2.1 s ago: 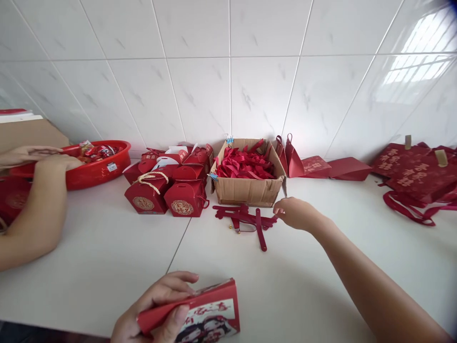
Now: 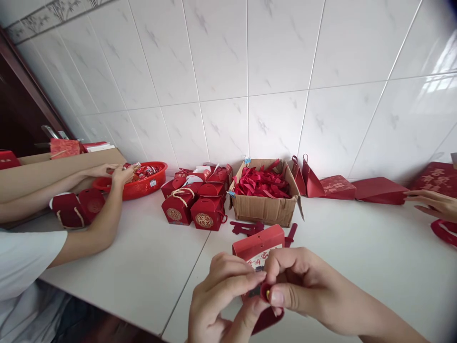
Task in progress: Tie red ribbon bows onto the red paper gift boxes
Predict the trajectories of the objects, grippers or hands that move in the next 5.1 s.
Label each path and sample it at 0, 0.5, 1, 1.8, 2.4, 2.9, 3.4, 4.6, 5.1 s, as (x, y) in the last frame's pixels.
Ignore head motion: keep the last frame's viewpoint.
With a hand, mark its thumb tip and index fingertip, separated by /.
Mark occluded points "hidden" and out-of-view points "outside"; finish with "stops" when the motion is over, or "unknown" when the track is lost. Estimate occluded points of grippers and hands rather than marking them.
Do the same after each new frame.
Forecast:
red gift box with cartoon wedding couple: (258, 252) (258, 252) (258, 252) (258, 258) (255, 263) (253, 264) (254, 251) (263, 272) (275, 258)
short dark red handle strap: (268, 313) (255, 294) (245, 302) (259, 231) (251, 238) (245, 240) (248, 239) (232, 245) (248, 229)
left hand: (260, 299)/(268, 282) (241, 283)/(253, 286) (234, 295)/(244, 298) (236, 241)/(235, 226) (238, 241)/(241, 240) (239, 243)/(241, 249) (245, 250)/(240, 238) (215, 246)/(209, 246) (238, 221)/(262, 218)
right hand: (269, 298)/(277, 300) (255, 309)/(270, 301) (244, 316)/(260, 322) (269, 255)/(265, 253) (255, 248)/(251, 245) (258, 247)/(255, 247) (264, 240)/(268, 244) (259, 251)/(263, 252) (285, 254)/(285, 254)

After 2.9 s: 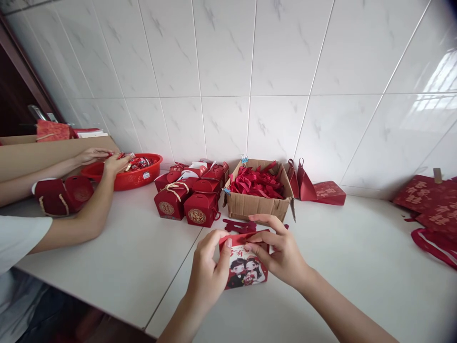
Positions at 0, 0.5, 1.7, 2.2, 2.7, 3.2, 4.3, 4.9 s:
red gift box with cartoon wedding couple: (244, 262) (246, 249) (253, 269) (267, 255) (292, 236) (283, 229) (284, 224) (286, 232)
short dark red handle strap: (238, 238) (240, 237) (224, 242) (242, 225) (270, 233) (271, 216) (288, 214) (286, 218)
left hand: (231, 240)/(233, 246) (237, 247)/(233, 235) (207, 242)/(201, 241) (233, 217)/(257, 214) (262, 208)/(293, 209) (278, 203)/(290, 190) (296, 208)/(305, 211) (292, 215)/(300, 226)
right hand: (250, 245)/(247, 245) (256, 239)/(259, 242) (250, 249)/(254, 251) (276, 252)/(276, 252) (302, 239)/(299, 235) (299, 239)/(294, 231) (305, 234)/(299, 230) (304, 235)/(312, 234)

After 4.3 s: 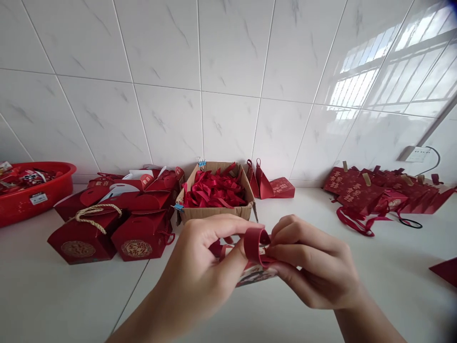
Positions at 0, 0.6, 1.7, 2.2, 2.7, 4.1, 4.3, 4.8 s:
red gift box with cartoon wedding couple: (251, 267) (254, 280) (249, 257) (260, 241) (266, 236) (255, 260) (253, 262) (251, 262)
short dark red handle strap: (253, 243) (252, 251) (269, 286) (272, 277) (273, 287) (264, 244) (263, 236) (259, 222)
left hand: (262, 236)/(272, 236) (259, 249)/(270, 262) (261, 275)/(272, 269) (260, 258)/(277, 263) (259, 259)/(280, 269) (255, 238)/(265, 247) (255, 236)/(260, 234) (251, 227)/(240, 228)
right hand: (275, 266)/(269, 265) (274, 268)/(285, 272) (284, 267)/(292, 279) (290, 254)/(298, 274) (296, 258)/(304, 284) (269, 245)/(263, 237) (265, 245)/(265, 243) (260, 235)/(268, 240)

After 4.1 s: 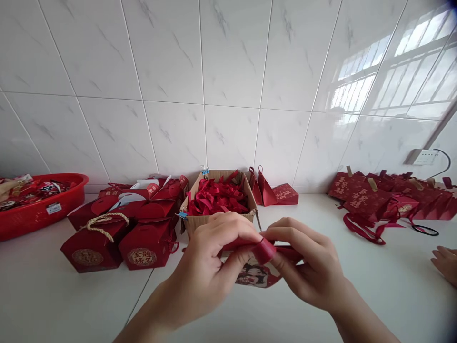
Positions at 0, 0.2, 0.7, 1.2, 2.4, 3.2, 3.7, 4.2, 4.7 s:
red gift box with cartoon wedding couple: (256, 267) (254, 269) (253, 270) (245, 279) (301, 280) (325, 195) stops
short dark red handle strap: (264, 251) (263, 242) (260, 228) (252, 225) (303, 225) hidden hidden hidden hidden
left hand: (255, 244)/(264, 253) (255, 242)/(259, 241) (251, 234)/(241, 235) (247, 231)/(242, 224) (247, 236)/(245, 241) unknown
right hand: (269, 252)/(262, 244) (266, 251)/(265, 250) (261, 241)/(268, 247) (257, 244)/(264, 246) (305, 237)/(317, 248) (350, 180)/(348, 169) (214, 286)/(211, 267) (218, 280)/(210, 280) (234, 224)/(228, 214)

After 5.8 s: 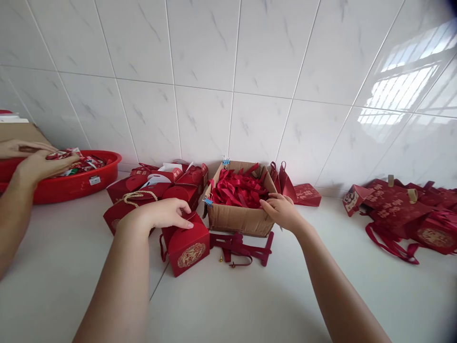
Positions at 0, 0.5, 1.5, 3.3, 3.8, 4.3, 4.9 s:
red gift box with gold emblem and red cord: (187, 244) (198, 278) (254, 285) stops
long red satin ribbon: hidden (266, 189) (258, 220) (310, 256) (328, 271) (318, 293) (310, 297)
left hand: (193, 225)/(190, 215) (206, 258)/(208, 235) (262, 231)/(264, 208) unknown
right hand: (259, 200)/(265, 219) (291, 181)/(280, 180) (289, 241)/(276, 254) (331, 176)/(331, 180) (333, 179)/(335, 180) (311, 233)/(312, 243) (281, 262)/(299, 263)

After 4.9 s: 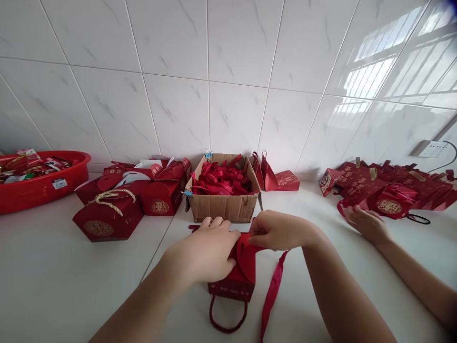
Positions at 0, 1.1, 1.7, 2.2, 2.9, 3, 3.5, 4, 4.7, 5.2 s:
long red satin ribbon: (279, 267) (278, 268) (279, 266) (280, 266) (262, 255) (262, 257) (301, 236) (263, 262) (261, 258) (261, 255)
left hand: (230, 259)/(239, 249) (235, 250)/(235, 251) (239, 245)/(237, 252) (239, 246)/(236, 254) (231, 209)/(218, 223) (230, 231)/(211, 240) (233, 260)/(218, 254) (222, 242)/(209, 251) (221, 243)/(209, 253) (228, 245)/(209, 256)
right hand: (256, 242)/(271, 240) (261, 240)/(271, 239) (255, 244)/(266, 251) (253, 245)/(261, 254) (255, 207)/(258, 214) (274, 194)/(274, 203) outside (252, 234)/(246, 235) (241, 239)/(235, 241) (236, 235)/(231, 240)

